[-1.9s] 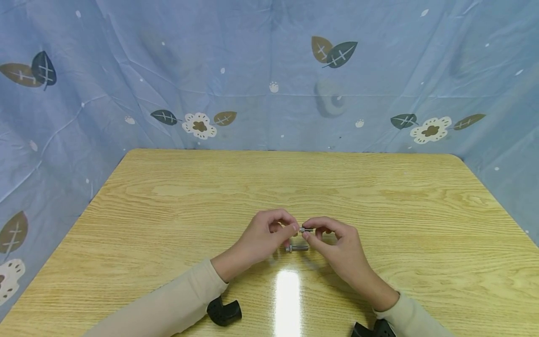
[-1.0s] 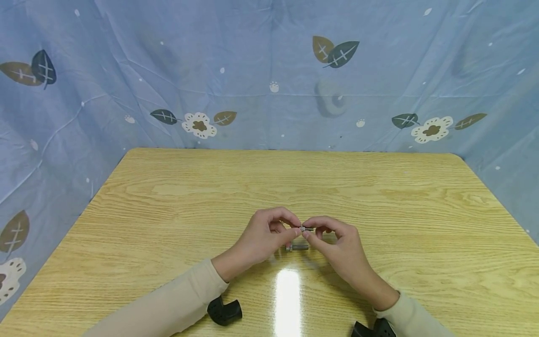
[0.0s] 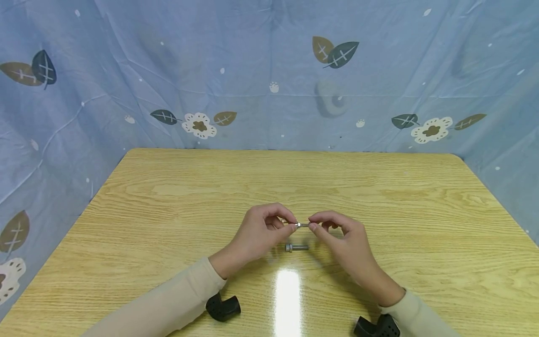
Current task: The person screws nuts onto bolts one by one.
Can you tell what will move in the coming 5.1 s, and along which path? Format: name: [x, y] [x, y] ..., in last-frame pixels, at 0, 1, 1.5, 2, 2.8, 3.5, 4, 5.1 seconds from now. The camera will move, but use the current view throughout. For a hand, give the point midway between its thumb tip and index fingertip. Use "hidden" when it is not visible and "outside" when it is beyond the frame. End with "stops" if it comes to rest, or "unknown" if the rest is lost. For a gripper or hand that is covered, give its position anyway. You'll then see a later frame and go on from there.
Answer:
short silver bolt: [302, 225] [301, 229] [298, 233] [295, 234] stops
silver hex nut: [299, 225] [298, 229] [296, 233] stops
left hand: [298, 228] [297, 232] [295, 235] [292, 236] [292, 238] [284, 226] [283, 225] [284, 221]
right hand: [312, 225] [308, 231] [305, 236] [303, 235] [302, 235] [313, 225] [313, 224] [310, 220]

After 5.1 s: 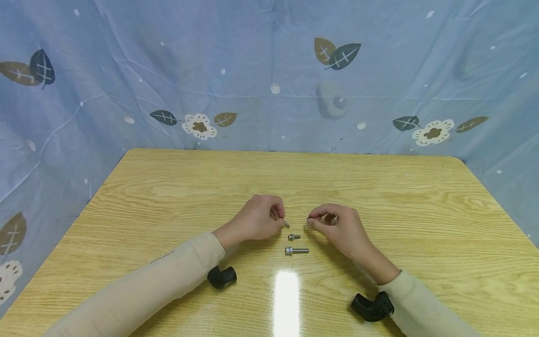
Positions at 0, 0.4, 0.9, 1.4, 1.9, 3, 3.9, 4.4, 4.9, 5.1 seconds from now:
thin silver bolt: [286, 224] [297, 222] [299, 219] stops
left hand: [284, 223] [293, 224] [295, 223] stops

